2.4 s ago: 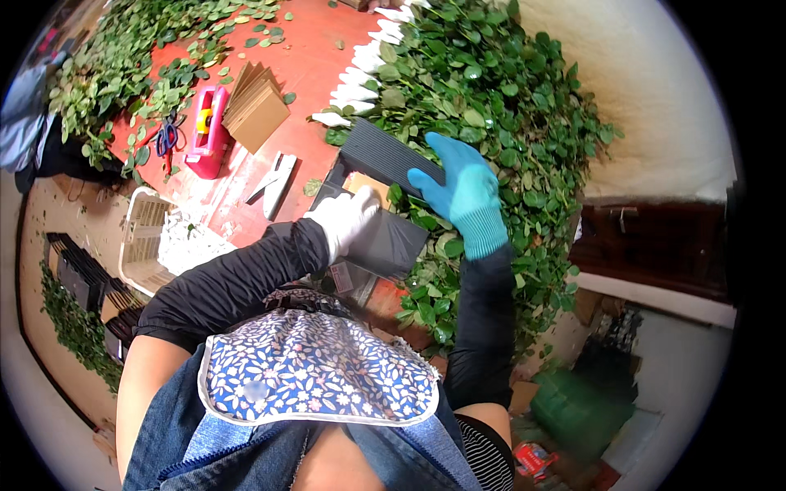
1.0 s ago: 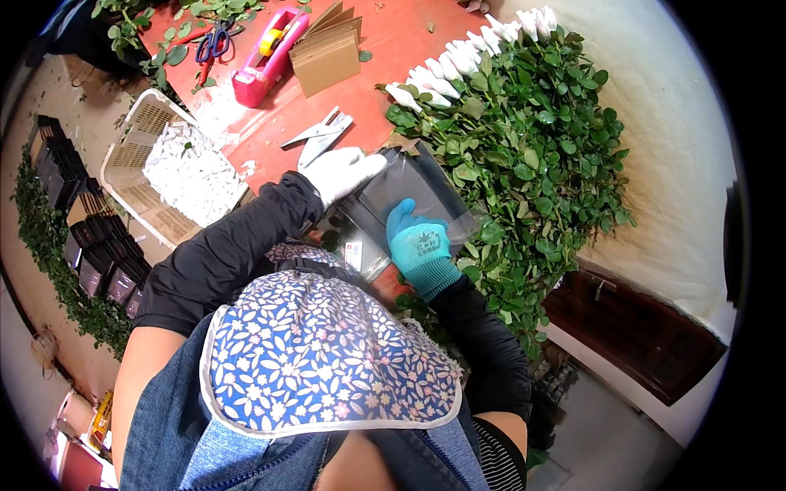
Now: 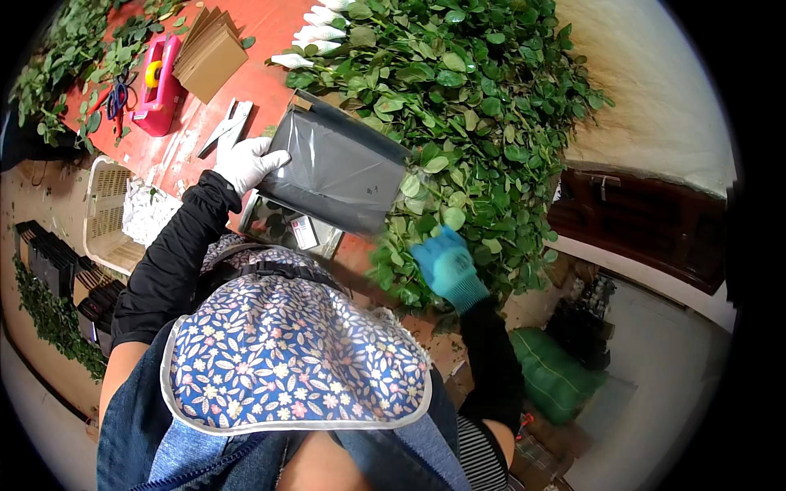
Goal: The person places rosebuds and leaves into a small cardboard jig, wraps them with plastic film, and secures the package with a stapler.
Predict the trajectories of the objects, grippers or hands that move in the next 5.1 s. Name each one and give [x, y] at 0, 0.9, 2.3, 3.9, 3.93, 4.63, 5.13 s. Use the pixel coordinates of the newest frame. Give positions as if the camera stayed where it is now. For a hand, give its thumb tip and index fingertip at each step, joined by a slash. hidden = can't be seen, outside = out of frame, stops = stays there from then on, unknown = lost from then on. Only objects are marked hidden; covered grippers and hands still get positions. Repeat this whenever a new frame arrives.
silver plier stapler: [231, 126] [231, 126] [235, 126] [248, 159] [247, 159] [259, 161] [216, 173]
left hand: [287, 157]/[275, 162] [268, 148]/[265, 141] [240, 154]/[222, 118] [218, 168]/[249, 162] [219, 168]/[248, 164] [226, 169]/[232, 156] [195, 185]/[210, 174]
right hand: [426, 247]/[425, 242] [357, 237]/[377, 217] [300, 212]/[316, 161] [304, 199]/[292, 167] [303, 198]/[291, 167] [291, 204]/[311, 169] [383, 209]/[405, 189]

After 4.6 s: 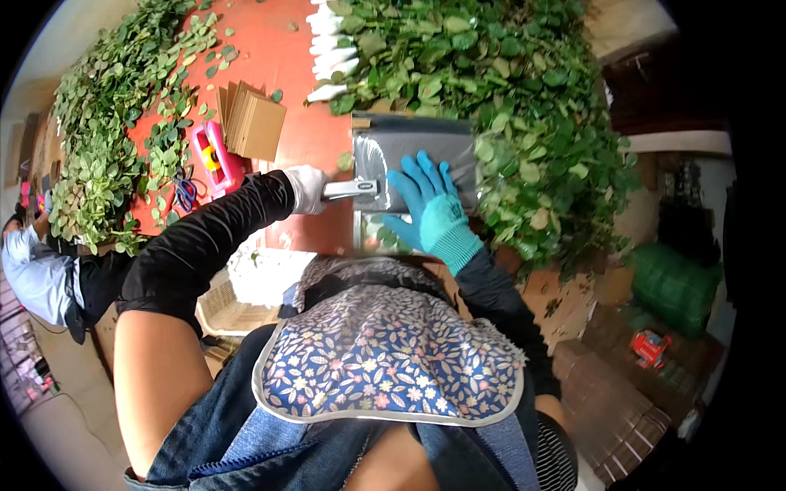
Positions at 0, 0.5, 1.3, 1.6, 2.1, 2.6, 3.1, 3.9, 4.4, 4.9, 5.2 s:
dark gray cardboard wrapper with clear film: [414, 160] [414, 164] [425, 160] [420, 160] [419, 157] [421, 165] [419, 178] [414, 181] [440, 155] [428, 162] [430, 163]
silver plier stapler: [346, 189] [313, 216] [343, 217] [348, 214] [351, 194] [332, 173] [334, 141] [312, 166] [373, 152] [509, 191] [508, 182]
left hand: [320, 209]/[320, 196] [297, 234]/[306, 219] [324, 214]/[326, 189] [326, 207]/[329, 184] [331, 180]/[326, 175] [305, 173]/[315, 150] [339, 155]/[339, 165] [310, 186]/[324, 187] [384, 195]/[395, 169] [408, 204]/[430, 127] [411, 206]/[430, 130]
right hand: [393, 214]/[397, 177] [475, 184]/[485, 158] [484, 175]/[491, 153] [479, 174]/[485, 151] [478, 174]/[486, 150] [485, 179]/[486, 157] [483, 183]/[487, 165] [468, 194]/[472, 173] [357, 237]/[412, 143] [506, 219]/[491, 182] [505, 202]/[491, 170]

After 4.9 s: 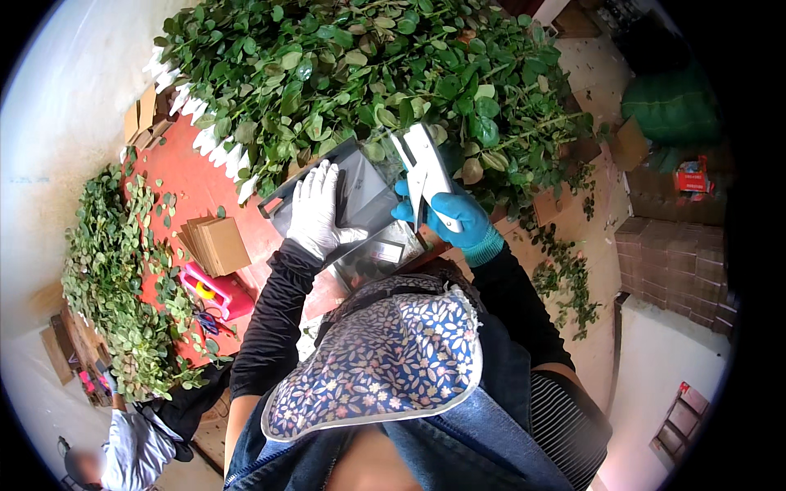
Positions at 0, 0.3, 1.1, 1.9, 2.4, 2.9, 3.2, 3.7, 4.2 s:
silver plier stapler: [424, 169] [426, 157] [426, 196] [412, 193] [417, 191] [427, 174] [344, 252] [296, 310] [281, 269]
left hand: [361, 234]/[331, 163] [364, 235]/[331, 167] [356, 217]/[355, 182] [354, 218]/[354, 183] [358, 212]/[352, 175] [362, 235]/[338, 185] [325, 237]/[335, 211] [282, 305]/[273, 295] [238, 280]/[230, 290]
right hand: [436, 198]/[407, 171] [431, 179]/[408, 157] [446, 225]/[434, 196] [435, 206]/[432, 198] [435, 210]/[431, 195] [433, 199]/[426, 184] [342, 142]/[334, 131] [400, 170]/[380, 141] [417, 142]/[397, 110]

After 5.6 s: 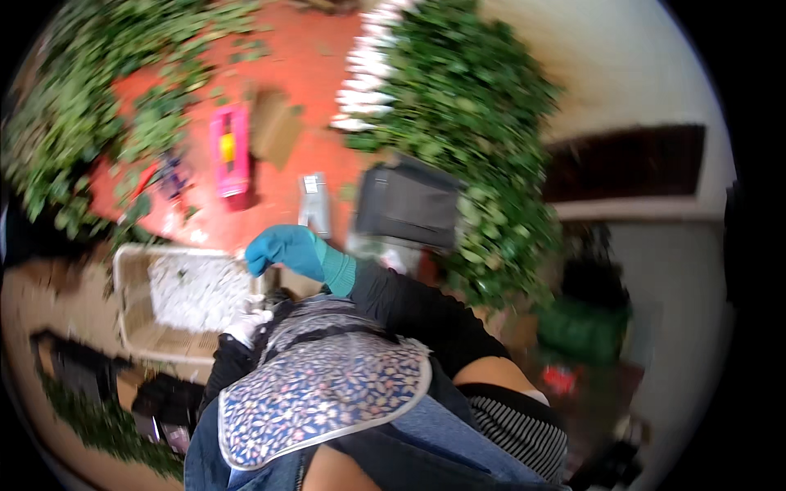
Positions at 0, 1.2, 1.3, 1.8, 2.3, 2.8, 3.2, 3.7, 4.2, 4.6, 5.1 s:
strip of clear tape: [257, 290] [445, 222] [454, 241] [443, 247] [433, 253] [426, 256] [423, 246] hidden hidden hidden hidden
left hand: [270, 314]/[265, 299] [441, 271]/[442, 269] [444, 271]/[440, 267] [455, 271]/[455, 269] [434, 268]/[430, 268] [428, 267]/[412, 264] [418, 246]/[398, 244] [396, 266]/[397, 258] [420, 269]/[414, 262] [377, 287]/[374, 283] [277, 275]/[265, 264]
right hand: [267, 249]/[254, 254] [455, 174]/[446, 168] [482, 229]/[473, 224] [455, 264]/[446, 254] [460, 262]/[441, 245] [463, 256]/[441, 246] [460, 256]/[439, 244] [452, 253]/[429, 240] [442, 257]/[436, 251] [442, 280]/[430, 264] [413, 288]/[414, 266]

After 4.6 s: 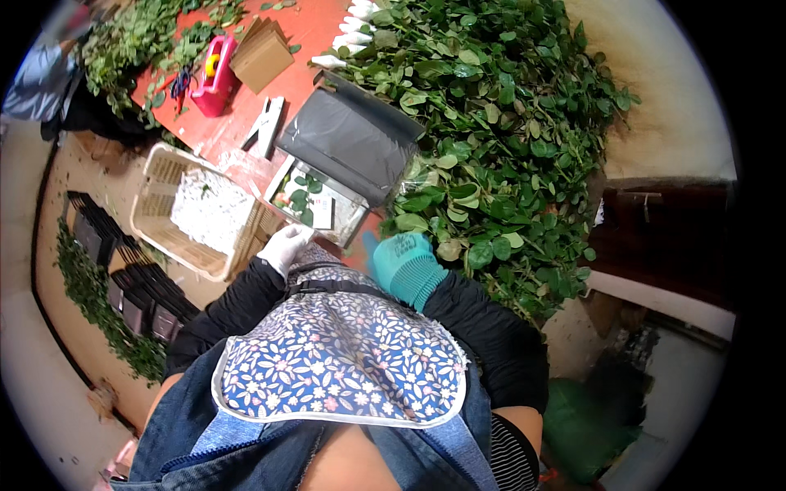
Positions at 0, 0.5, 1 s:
left hand: [311, 234]/[314, 231] [224, 179]/[221, 168] [220, 90]/[225, 91]
right hand: [381, 257]/[378, 233] [350, 254]/[369, 235] [298, 242]/[308, 223]

